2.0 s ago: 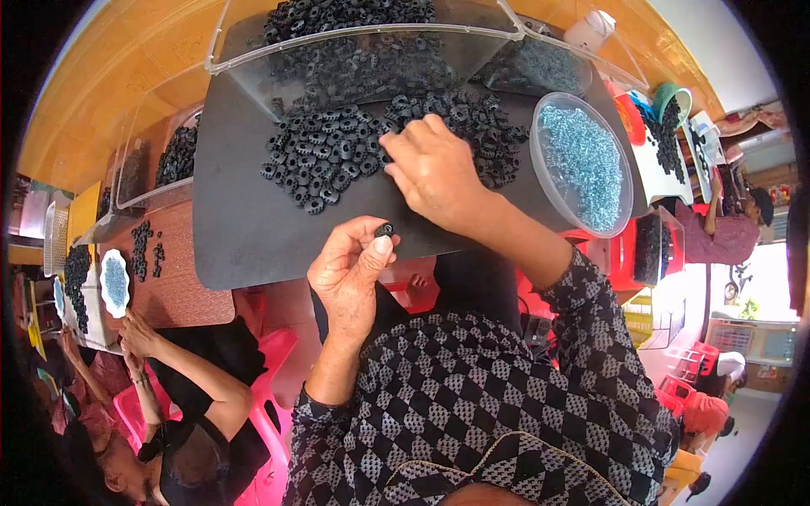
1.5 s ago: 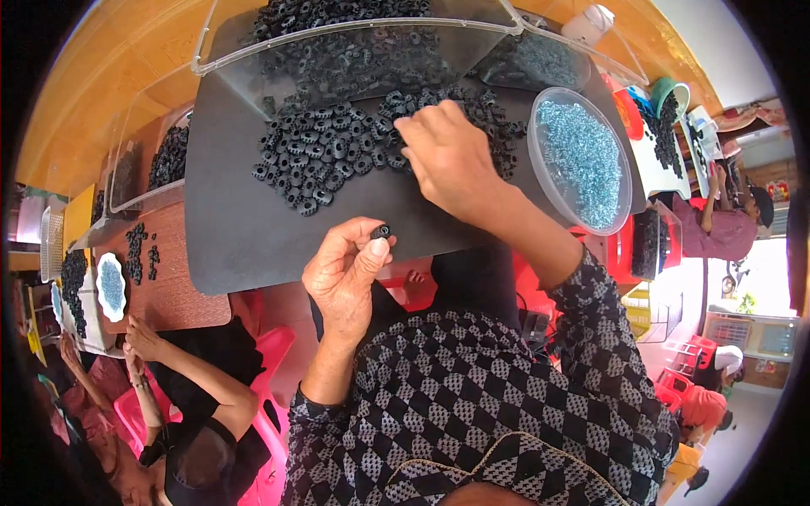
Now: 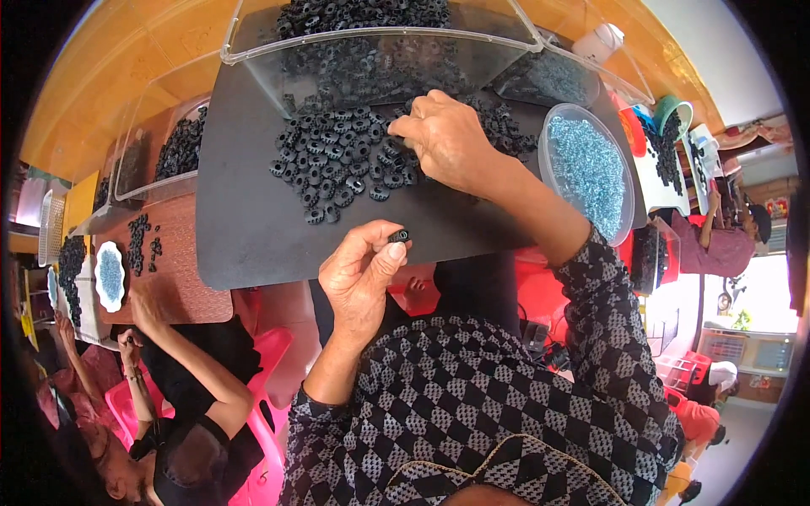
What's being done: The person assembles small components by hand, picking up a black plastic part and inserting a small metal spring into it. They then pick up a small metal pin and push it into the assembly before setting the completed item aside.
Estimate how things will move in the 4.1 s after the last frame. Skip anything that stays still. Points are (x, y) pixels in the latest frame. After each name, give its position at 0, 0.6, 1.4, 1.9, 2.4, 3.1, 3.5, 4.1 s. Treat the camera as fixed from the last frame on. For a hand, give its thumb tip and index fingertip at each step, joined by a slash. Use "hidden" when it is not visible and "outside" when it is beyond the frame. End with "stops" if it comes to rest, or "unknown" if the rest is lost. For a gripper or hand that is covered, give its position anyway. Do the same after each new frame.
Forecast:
black plastic cord-lock housing: (399, 237) (400, 237) (395, 231) (405, 238) (413, 246) (425, 258) (421, 265) (418, 268)
small black plastic plunger: hidden hidden (409, 222) (413, 232) (421, 241) (432, 253) (431, 258) (427, 263)
left hand: (401, 243)/(395, 228) (402, 243)/(397, 229) (395, 238)/(393, 221) (404, 242)/(405, 226) (405, 254)/(404, 239) (425, 263)/(423, 255) (424, 272)/(425, 254) (425, 278)/(425, 263)
right hand: (410, 141)/(401, 133) (401, 149)/(398, 138) (418, 227)/(406, 211) (422, 236)/(409, 225) (424, 253)/(410, 240) (447, 262)/(461, 255) (443, 268)/(461, 260) (438, 266)/(446, 261)

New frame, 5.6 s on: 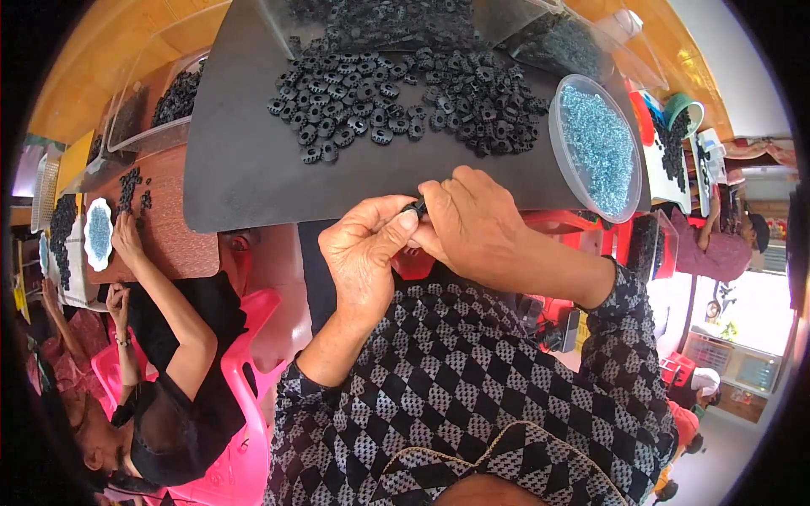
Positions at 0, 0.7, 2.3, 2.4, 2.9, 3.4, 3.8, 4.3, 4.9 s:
black plastic cord-lock housing: (413, 207) (413, 213) (407, 216) (409, 217) (413, 224) (401, 218) (406, 222) (393, 198) (404, 200)
left hand: (411, 214)/(411, 203) (415, 220)/(412, 207) (413, 223)/(414, 210) (414, 225)/(414, 212) (413, 227)/(411, 215) (406, 222)/(407, 216) (408, 226)/(408, 216) (390, 197)/(393, 190) (389, 198)/(406, 201)
right hand: (422, 229)/(440, 214) (425, 245)/(442, 222) (440, 220)/(462, 210) (438, 222)/(460, 212) (434, 229)/(455, 221) (427, 225)/(452, 215) (423, 232)/(444, 223) (404, 227)/(420, 208) (412, 216)/(421, 190)

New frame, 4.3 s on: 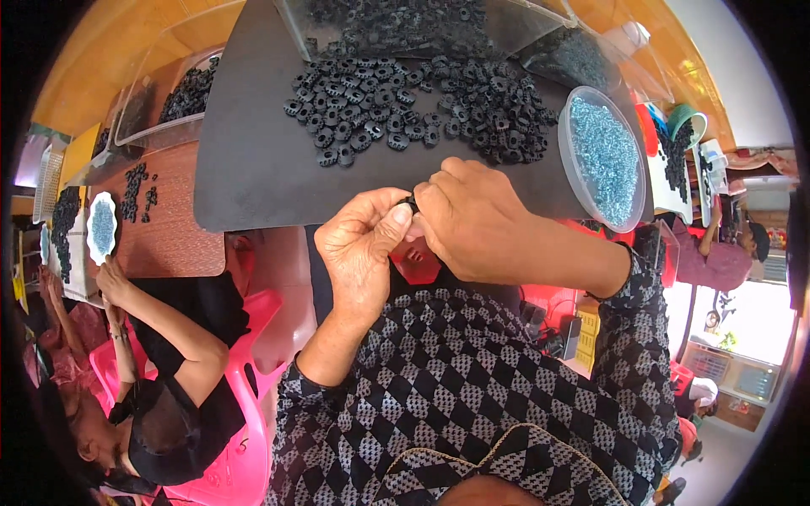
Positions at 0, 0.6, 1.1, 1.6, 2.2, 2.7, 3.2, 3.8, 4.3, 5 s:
black plastic cord-lock housing: (409, 204) (420, 206) (417, 212) (426, 211) (434, 221) (425, 211) (424, 207) (463, 200) (612, 61) hidden
left hand: (406, 203)/(408, 196) (406, 203)/(421, 207) (407, 212)/(419, 217) (415, 211)/(425, 213) (421, 211)/(434, 219) (423, 219)/(419, 209) (421, 216)/(419, 205) (410, 202)/(406, 188) (389, 162)/(393, 140) (393, 171)/(397, 139)
right hand: (418, 233)/(436, 214) (426, 223)/(437, 197) (418, 233)/(436, 212) (431, 223)/(434, 178) (435, 240)/(458, 224) (445, 214)/(452, 203) (451, 211)/(449, 188) (462, 211)/(470, 178) (598, 73)/(608, 52) (628, 37)/(636, 26)

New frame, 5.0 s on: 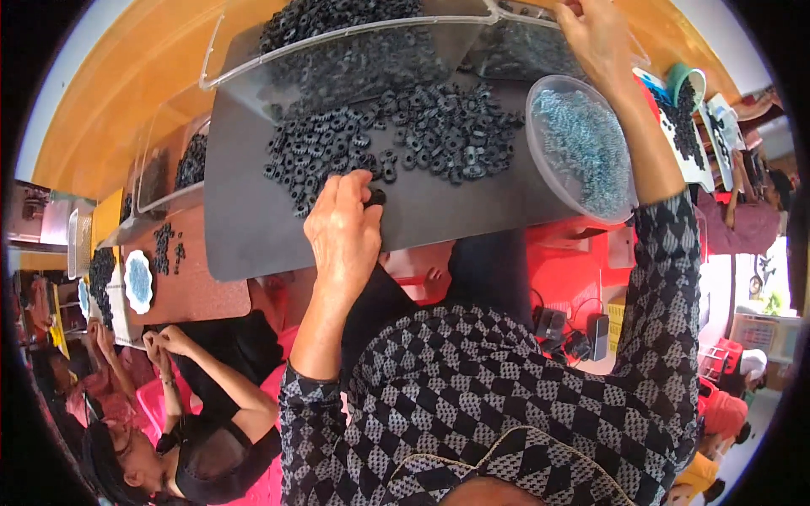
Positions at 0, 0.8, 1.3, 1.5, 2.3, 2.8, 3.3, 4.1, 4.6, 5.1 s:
black plastic cord-lock housing: (376, 197) (391, 223) (402, 227) (403, 223) (413, 228) (393, 219) (395, 215) (392, 218) (390, 220) (391, 226)
left hand: (370, 207)/(365, 178) (395, 232)/(387, 217) (407, 234)/(401, 222) (406, 231)/(401, 217) (416, 236)/(409, 220) (398, 223)/(391, 208) (398, 223)/(392, 209) (395, 226)/(389, 208) (394, 228)/(388, 214) (399, 232)/(391, 218)
right hand: (565, 6)/outside (536, 179)/(532, 167) (548, 157)/(551, 155) (559, 147)/(561, 140) (435, 231)/(412, 206) (418, 227)/(398, 200) (397, 131)/(391, 124) (408, 211)/(406, 197) (401, 204)/(399, 202) (402, 214)/(404, 210)

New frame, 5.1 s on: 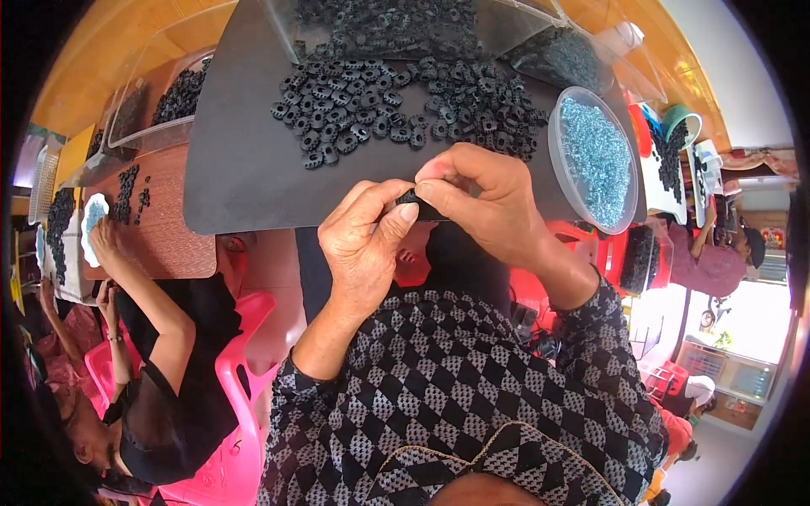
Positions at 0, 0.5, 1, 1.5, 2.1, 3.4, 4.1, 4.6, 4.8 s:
black plastic cord-lock housing: (408, 199) (408, 203) (413, 202) (410, 205) (411, 210) (411, 225) stops
small black plastic plunger: (415, 191) hidden hidden hidden hidden (421, 218) hidden hidden hidden
left hand: (415, 207)/(407, 190) (422, 208)/(406, 190) (412, 204)/(407, 194) (410, 212)/(407, 202) (413, 217)/(411, 209) (419, 231)/(412, 215) (424, 237)/(414, 220) (417, 234)/(409, 218) (417, 237)/(408, 221)
right hand: (425, 189)/(426, 185) (430, 202)/(426, 190) (418, 226)/(415, 178) (422, 224)/(417, 192) (419, 235)/(414, 200) (434, 235)/(441, 226) (434, 251)/(451, 237) (432, 253)/(444, 235) (428, 254)/(439, 235)

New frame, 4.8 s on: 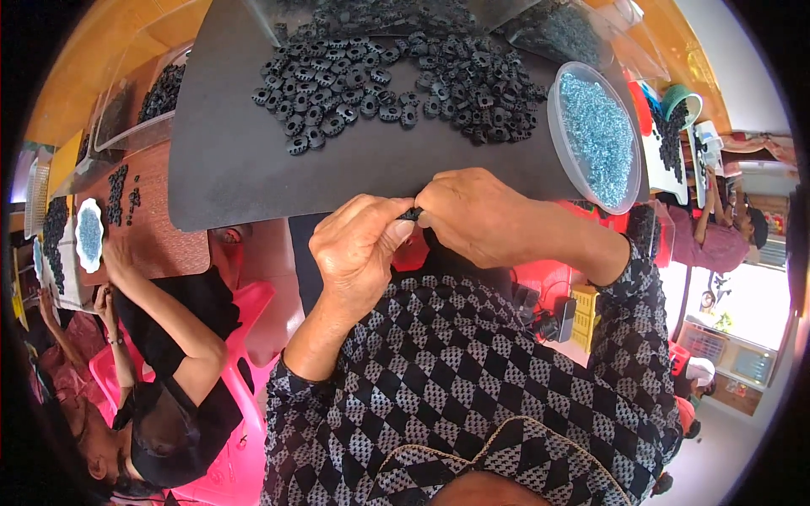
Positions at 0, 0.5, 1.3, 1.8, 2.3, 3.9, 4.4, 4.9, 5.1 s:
black plastic cord-lock housing: (410, 214) (399, 208) (394, 207) (395, 204) (399, 212) (394, 215) (390, 209) (382, 197) (381, 195)
left hand: (414, 220)/(404, 204) (406, 215)/(395, 197) (401, 213)/(391, 193) (401, 212)/(391, 194) (410, 219)/(399, 201) (404, 216)/(391, 205) (396, 212)/(383, 202) (387, 206)/(376, 189) (388, 205)/(374, 184)
right hand: (427, 237)/(438, 217) (424, 220)/(429, 212) (421, 206)/(424, 199) (416, 222)/(435, 206) (416, 221)/(440, 214) (411, 234)/(420, 219) (415, 217)/(422, 210) (404, 221)/(406, 201) (398, 216)/(402, 199)

